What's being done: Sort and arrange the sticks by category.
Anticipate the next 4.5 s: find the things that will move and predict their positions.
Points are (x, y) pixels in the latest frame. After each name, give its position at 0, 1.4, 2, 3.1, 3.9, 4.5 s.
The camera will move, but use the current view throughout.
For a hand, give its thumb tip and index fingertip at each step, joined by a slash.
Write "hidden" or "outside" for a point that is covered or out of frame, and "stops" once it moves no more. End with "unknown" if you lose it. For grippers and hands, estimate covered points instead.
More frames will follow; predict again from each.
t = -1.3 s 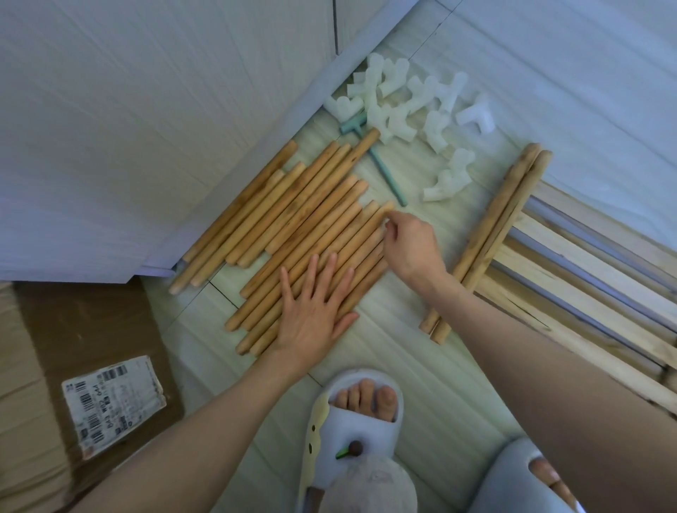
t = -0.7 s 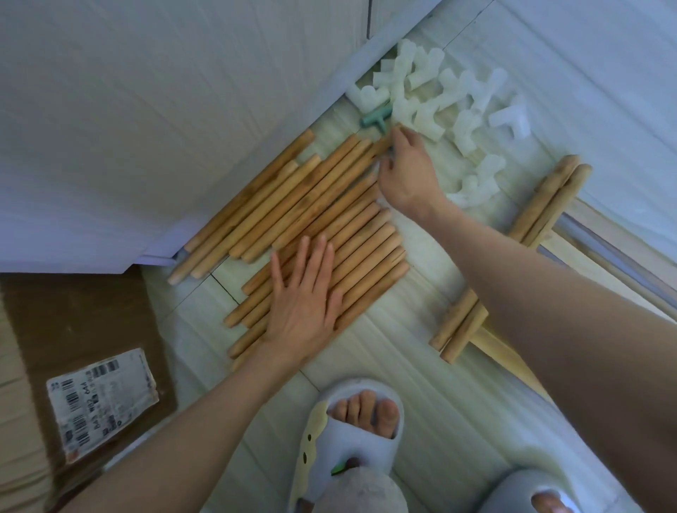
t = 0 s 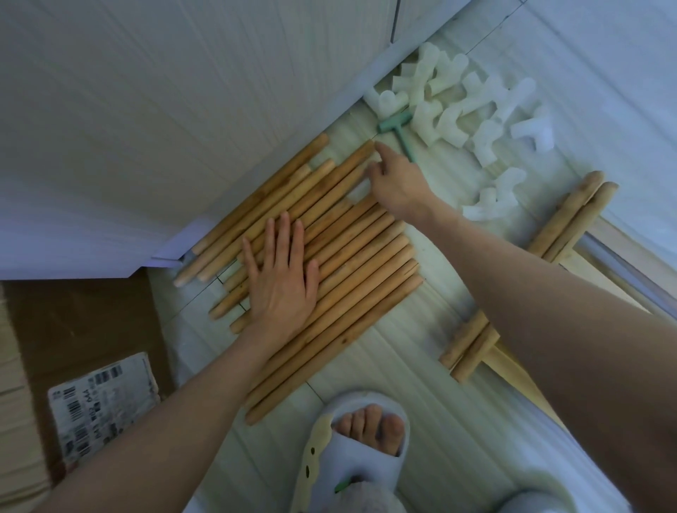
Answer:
bunch of wooden sticks: (309, 264) (315, 259) (317, 275) (330, 276) (322, 282) (318, 264)
long wooden stick: (334, 349) (334, 349) (350, 348) (384, 309) stops
left hand: (312, 257)/(291, 221) (300, 339)/(295, 296) (249, 342)/(266, 335) (268, 347)/(291, 338) (261, 331)/(283, 334) (234, 313)/(249, 296)
right hand: (375, 160)/(370, 152) (428, 260)/(431, 241) (422, 277)/(422, 259) (449, 281)/(453, 261) (521, 341)/(496, 336) (400, 201)/(407, 182)

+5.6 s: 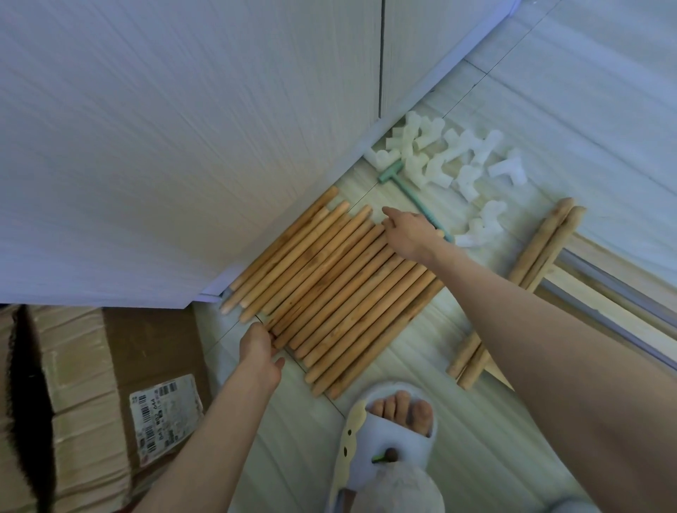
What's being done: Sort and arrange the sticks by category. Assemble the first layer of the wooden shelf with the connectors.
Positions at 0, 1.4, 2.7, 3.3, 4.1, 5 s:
bunch of wooden sticks: (333, 286) (338, 288) (352, 285) stops
slatted wooden shelf panel: (608, 323) (608, 323) (577, 337) (674, 282) (583, 393) (590, 330)
stack of two slatted wooden panels: hidden hidden (619, 335) outside outside outside
left hand: (262, 328)/(273, 321) (271, 334)/(283, 328) (504, 344)/(493, 291) (601, 264)/(586, 254) (555, 372)/(536, 413) (529, 327)/(518, 309)
right hand: (389, 219)/(386, 205) (424, 221)/(417, 203) (593, 416)/(606, 369) (669, 365)/outside outside/(673, 479) (601, 418)/(634, 364)

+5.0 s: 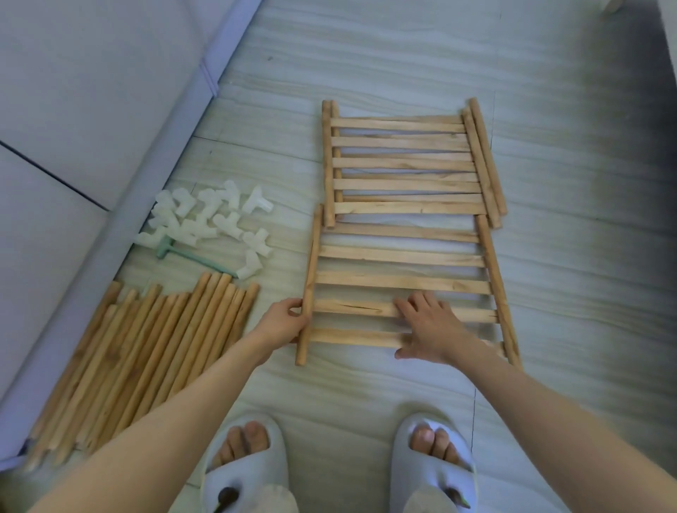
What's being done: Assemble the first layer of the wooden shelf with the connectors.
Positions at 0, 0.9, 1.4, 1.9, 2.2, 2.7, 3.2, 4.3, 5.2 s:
slatted wooden shelf panel: (404, 282) (392, 290) (400, 304) (409, 326) (416, 333) (431, 345) (432, 370) (418, 357) (427, 358)
white plastic three-way connector: (250, 265) (250, 265) (232, 246) (265, 227) (273, 227) (267, 222) (286, 203) (286, 229) (285, 214)
left hand: (311, 313)/(308, 302) (244, 262)/(238, 258) (174, 212)/(203, 207) (246, 186)/(252, 182) (270, 197)/(283, 173) (259, 195)/(264, 156) (285, 152)/(306, 170) (272, 153)/(293, 214) (246, 120)/(281, 153)
right hand: (389, 349)/(393, 298) (374, 332)/(380, 284) (400, 352)/(399, 302) (402, 346)/(396, 309) (401, 352)/(395, 314) (408, 359)/(395, 329) (407, 350)/(397, 360) (367, 323)/(375, 309) (370, 325)/(366, 304)

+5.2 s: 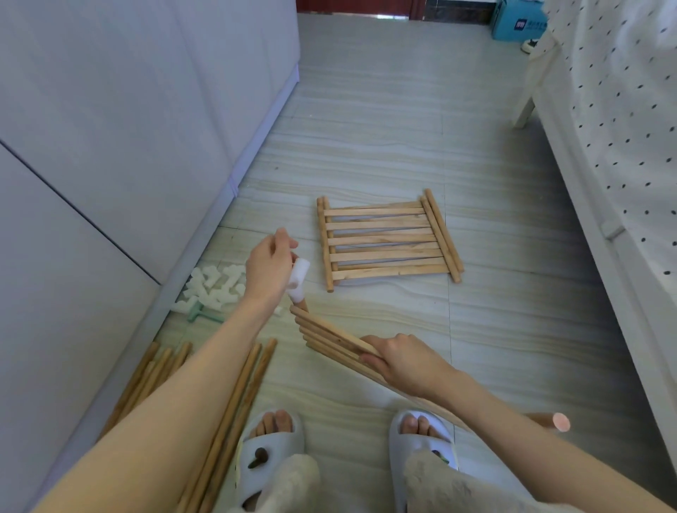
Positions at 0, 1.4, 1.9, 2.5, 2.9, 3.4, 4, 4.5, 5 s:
slatted wooden shelf panel: (400, 372) (468, 350) (454, 384) (462, 372) (463, 423) (406, 354) (347, 319) (359, 313) (356, 309)
white plastic three-way connector: (297, 278) (325, 160) (329, 135) (299, 214) (291, 220) (377, 135) (502, 248) (491, 294) (491, 289)
left hand: (279, 226)/(297, 241) (359, 143)/(351, 167) (360, 134)/(352, 133) (313, 136)/(326, 204) (308, 165)/(319, 205) (294, 145)/(332, 184) (339, 272)/(334, 283) (328, 292)/(354, 273) (246, 370)/(243, 367)
right hand: (358, 348)/(355, 337) (404, 208)/(412, 175) (397, 193)/(411, 169) (386, 235)/(409, 204) (372, 251)/(444, 246) (432, 184)/(464, 201) (431, 283)/(456, 310) (372, 288)/(380, 293) (375, 283)/(384, 287)

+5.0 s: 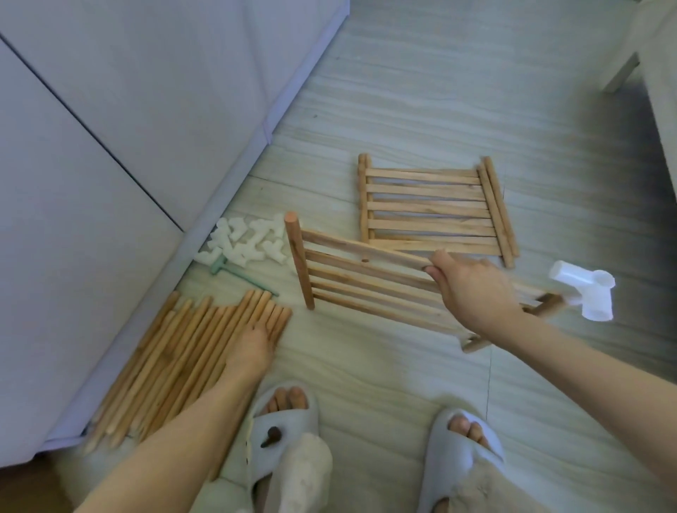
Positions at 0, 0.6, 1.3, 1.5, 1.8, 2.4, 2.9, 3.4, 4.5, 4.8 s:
long wooden stick: (249, 397) (242, 354) (342, 281) (330, 284) (330, 285) (452, 280) (459, 270) (450, 282) (411, 271) (431, 268)
slatted wooden shelf panel: (402, 288) (397, 289) (416, 302) (422, 301) (425, 304) (430, 308) (427, 320) (428, 319) (411, 309) (413, 310)
white plastic three-way connector: (587, 288) (586, 300) (582, 307) (582, 306) (588, 294) (573, 293) (577, 307) (575, 309) (557, 285) (559, 285)
left hand: (268, 335)/(265, 330) (275, 322)/(277, 310) (401, 258)/(388, 239) (389, 265)/(376, 249) (391, 265)/(379, 248) (487, 283)/(484, 259) (493, 284)/(492, 261) (502, 294)/(497, 278) (387, 285)/(417, 265) (453, 280)/(438, 252)
right hand: (430, 261)/(439, 267) (427, 271)/(437, 278) (462, 295)/(435, 247) (497, 313)/(463, 262) (567, 268)/(553, 277) (597, 268)/(570, 287) (597, 281)/(582, 308) (596, 280)/(581, 306) (581, 252)/(558, 274) (581, 251)/(544, 284)

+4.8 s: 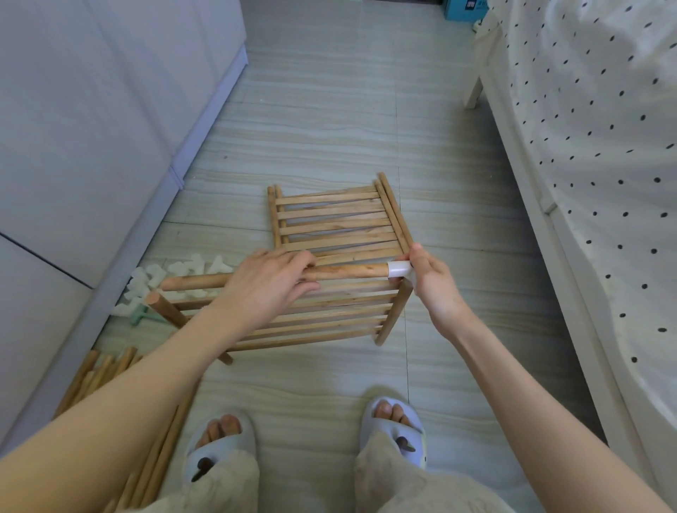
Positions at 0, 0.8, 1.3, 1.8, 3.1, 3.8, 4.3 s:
long wooden stick: (275, 277) (281, 277) (304, 271) (342, 242) (344, 288) (340, 281) (331, 298)
slatted wooden shelf panel: (296, 315) (293, 319) (304, 313) (329, 273) (335, 319) (337, 320) (324, 337)
white plastic three-way connector: (403, 271) (402, 269) (423, 268) (435, 250) (461, 276) (464, 273) (461, 293)
white plastic three-way connector: hidden hidden hidden (210, 296) (161, 324) (192, 300) (200, 310)
left hand: (323, 283)/(311, 263) (219, 285)/(222, 269) (203, 292)/(204, 279) (186, 294)/(190, 284) (176, 341)/(164, 311) (204, 297)/(200, 282) (211, 308)/(205, 295)
right hand: (414, 241)/(392, 272) (415, 245)/(402, 263) (267, 315)/(256, 289) (276, 259)/(280, 254) (274, 314)/(275, 312) (295, 312)/(287, 288) (273, 305)/(281, 302)

